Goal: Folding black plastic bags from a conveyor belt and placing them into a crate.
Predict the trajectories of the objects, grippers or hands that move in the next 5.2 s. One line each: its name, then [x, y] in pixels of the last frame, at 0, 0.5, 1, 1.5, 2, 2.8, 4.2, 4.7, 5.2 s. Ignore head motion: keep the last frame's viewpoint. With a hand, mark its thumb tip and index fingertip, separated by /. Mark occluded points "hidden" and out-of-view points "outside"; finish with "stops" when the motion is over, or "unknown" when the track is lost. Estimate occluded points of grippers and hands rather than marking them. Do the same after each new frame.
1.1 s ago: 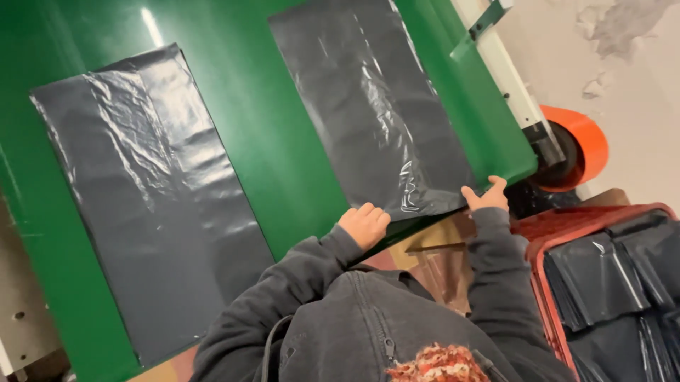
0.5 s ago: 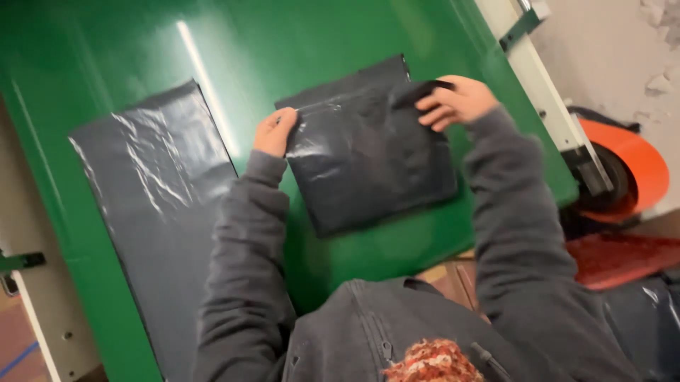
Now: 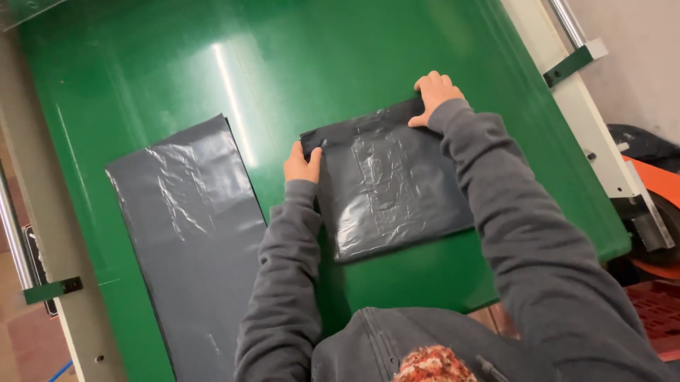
black plastic bag: [385, 183] [386, 190] [396, 187] [430, 214] [446, 194] [384, 264] stops
black plastic bag: [193, 255] [193, 255] [193, 255] [193, 255] [193, 255] [156, 273] [193, 241] [182, 276] [226, 299]
left hand: [320, 149]/[306, 143] [299, 168]/[345, 159] [365, 239]/[354, 217] [404, 208]/[411, 215] [418, 184]/[400, 179] [227, 356]/[222, 345] [169, 220]/[204, 221] [156, 297]/[130, 270] [224, 304]/[225, 299]
right hand: [411, 119]/[420, 84] [424, 150]/[420, 146] [440, 206]/[431, 189] [433, 255]/[418, 245] [462, 201]/[457, 202] [263, 354]/[240, 333] [251, 190]/[251, 177] [275, 276]/[264, 269] [257, 327]/[234, 321]

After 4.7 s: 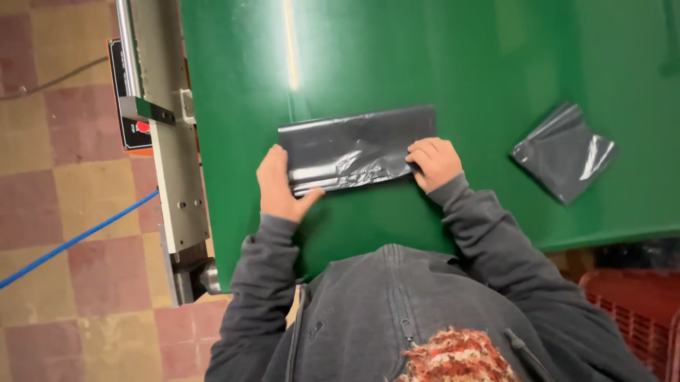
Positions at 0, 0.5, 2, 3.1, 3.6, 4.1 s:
black plastic bag: [563, 153] [563, 153] [538, 101] outside hidden hidden
black plastic bag: [358, 149] [391, 176] [521, 98] outside hidden hidden
left hand: [312, 178]/[284, 152] [373, 189]/[368, 187] [489, 87]/[470, 75] [499, 145]/[506, 123] [482, 179]/[481, 162] [408, 214]/[397, 185]
right hand: [417, 167]/[411, 158] [385, 220]/[368, 211] [531, 96]/[562, 75] outside outside [445, 156]/[441, 135]

